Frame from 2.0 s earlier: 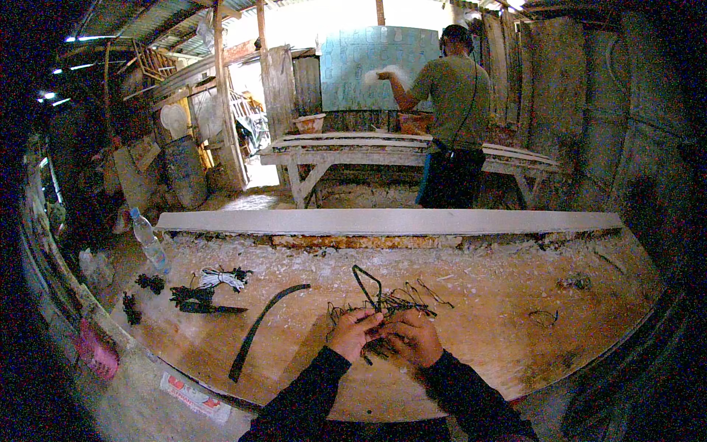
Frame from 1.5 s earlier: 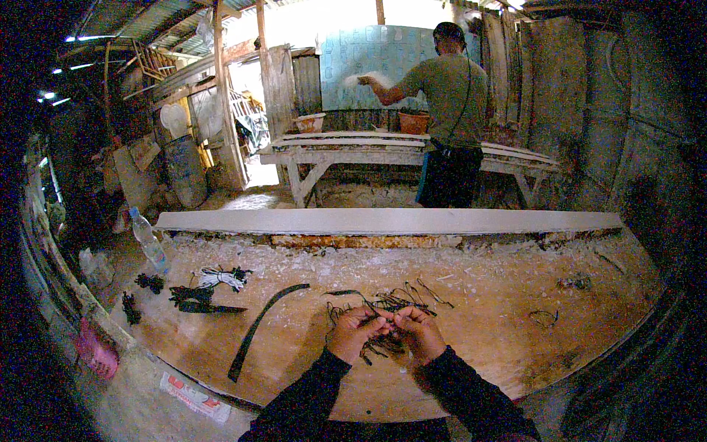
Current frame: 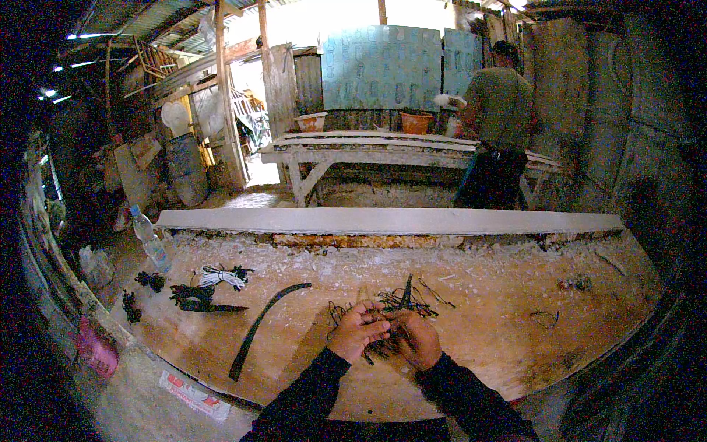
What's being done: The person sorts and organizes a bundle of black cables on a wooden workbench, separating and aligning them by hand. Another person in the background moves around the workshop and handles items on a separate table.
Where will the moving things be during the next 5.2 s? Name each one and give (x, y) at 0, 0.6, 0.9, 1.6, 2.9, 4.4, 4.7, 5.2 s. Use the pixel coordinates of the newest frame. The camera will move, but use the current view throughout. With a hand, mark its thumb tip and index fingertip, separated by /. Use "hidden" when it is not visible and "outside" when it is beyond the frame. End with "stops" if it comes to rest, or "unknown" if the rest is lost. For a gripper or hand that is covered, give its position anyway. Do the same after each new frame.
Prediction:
right hand: (405, 335)/(394, 321) (397, 323)/(399, 320) (400, 321)/(402, 318) (395, 325)/(396, 315) (398, 325)/(396, 322) (390, 327)/(385, 315) stops

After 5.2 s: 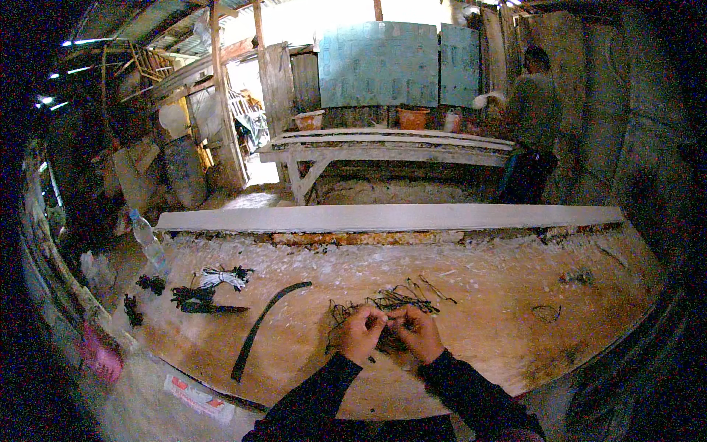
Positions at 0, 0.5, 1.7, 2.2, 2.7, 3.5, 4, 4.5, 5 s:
thin black cord strip: (389, 317) (382, 314) (403, 315) (395, 303) (384, 301) (409, 306) (376, 310) (386, 310) (411, 313)
left hand: (386, 317)/(380, 318) (377, 309)/(372, 311) (404, 338)/(396, 307) (389, 313)/(392, 290) (367, 299)/(364, 289) (393, 325)/(386, 320) (362, 297)/(357, 295) (374, 306)/(371, 303) (399, 334)/(392, 332)
right hand: (391, 324)/(391, 318) (389, 326)/(387, 315) (399, 316)/(400, 311) (401, 305)/(403, 300) (412, 310)/(403, 307) (428, 303)/(425, 296) (391, 342)/(390, 337) (400, 330)/(408, 325) (425, 299)/(425, 293)

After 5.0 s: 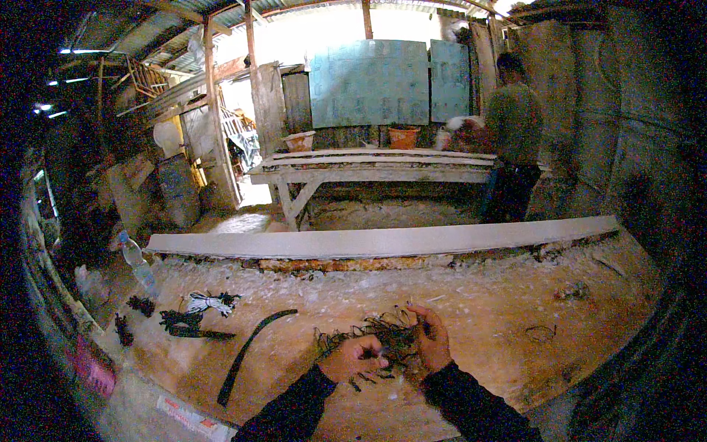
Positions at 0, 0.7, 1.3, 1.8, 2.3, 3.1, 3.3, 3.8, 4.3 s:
thin black cord strip: (398, 341) (353, 341) (388, 340) (392, 334) (355, 342) (384, 345) (392, 345) (390, 334) (357, 343)
left hand: (386, 362)/(379, 360) (345, 324)/(342, 321) (377, 354)/(374, 350) (372, 347)/(359, 346) (347, 325)/(345, 322) (377, 352)/(374, 347) (386, 374)/(383, 368) (373, 342)/(364, 343) (350, 327)/(346, 326)
right hand: (412, 327)/(412, 321) (365, 381)/(355, 371) (401, 339)/(407, 336) (403, 332)/(408, 326) (372, 375)/(363, 368) (390, 355)/(395, 351) (398, 344)/(402, 339) (410, 337)/(404, 324) (373, 375)/(366, 367)

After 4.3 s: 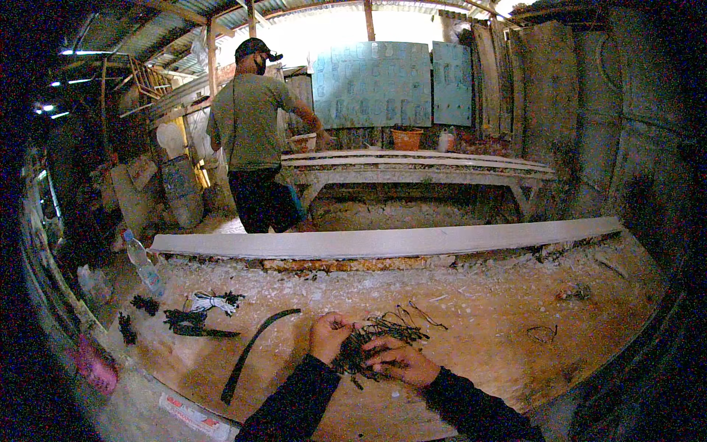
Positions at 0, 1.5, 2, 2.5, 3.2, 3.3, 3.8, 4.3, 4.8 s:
thin black cord strip: (359, 341) (385, 328) (361, 344) (365, 347) (393, 342) (402, 345) (391, 331) (360, 343) (365, 350)
left hand: (352, 326)/(349, 325) (366, 331)/(360, 330) (354, 327)/(354, 326) (360, 332)/(358, 329) (383, 349)/(381, 346) (391, 362)/(389, 358) (373, 337)/(363, 336) (356, 328)/(349, 325) (367, 334)/(363, 332)
right hand: (375, 374)/(369, 366) (401, 336)/(401, 328) (372, 371)/(368, 362) (373, 369)/(375, 363) (400, 340)/(406, 338) (408, 334)/(413, 332) (405, 333)/(406, 326) (370, 376)/(363, 367) (369, 379)/(369, 373)

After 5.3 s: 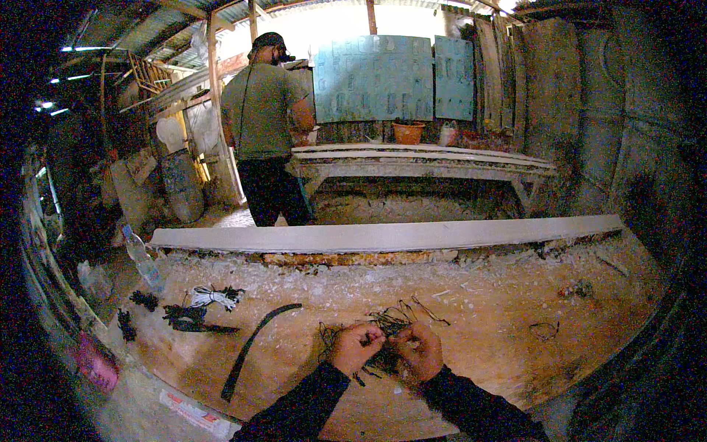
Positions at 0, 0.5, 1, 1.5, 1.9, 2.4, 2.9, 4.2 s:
thin black cord strip: (390, 337) (414, 340) (395, 322) (380, 322) (368, 328) (381, 353) (383, 391) hidden
long wide black rubber strip: (249, 341) (249, 341) (249, 341) (249, 341) (249, 341) (249, 341) (249, 341) (373, 334)
left hand: (384, 341)/(380, 336) (407, 369)/(408, 369) (377, 333)/(379, 334) (355, 316)/(352, 321) (350, 312)/(349, 314) (372, 323)/(370, 322) (317, 348)/(313, 346) (378, 334)/(372, 335)
right hand: (396, 344)/(399, 343) (414, 320)/(418, 319) (411, 320)/(413, 317) (400, 329)/(402, 329) (389, 343)/(392, 341) (384, 377)/(391, 381) (400, 407)/(404, 407) (385, 331)/(387, 328)

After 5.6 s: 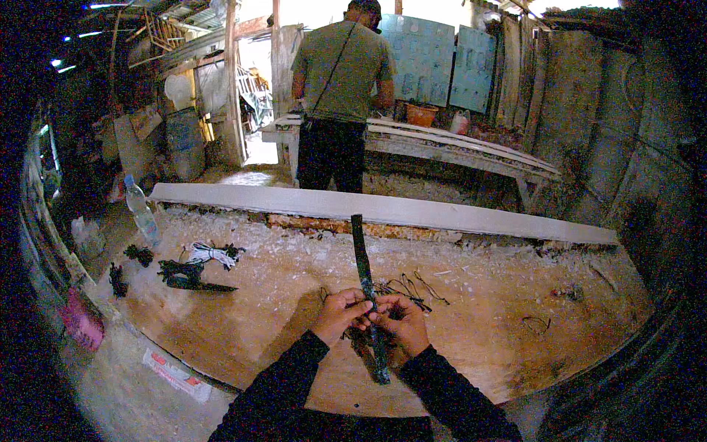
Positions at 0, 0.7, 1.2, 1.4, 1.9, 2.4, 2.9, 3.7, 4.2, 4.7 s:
long wide black rubber strip: (369, 301) (369, 295) (374, 302) (374, 306) (373, 315) (374, 306) (372, 305) stops
right hand: (376, 315)/(380, 302) (383, 310)/(385, 300) (382, 312)/(385, 298) (379, 315)/(379, 300) (378, 316)/(383, 305) (379, 313)/(384, 311) stops

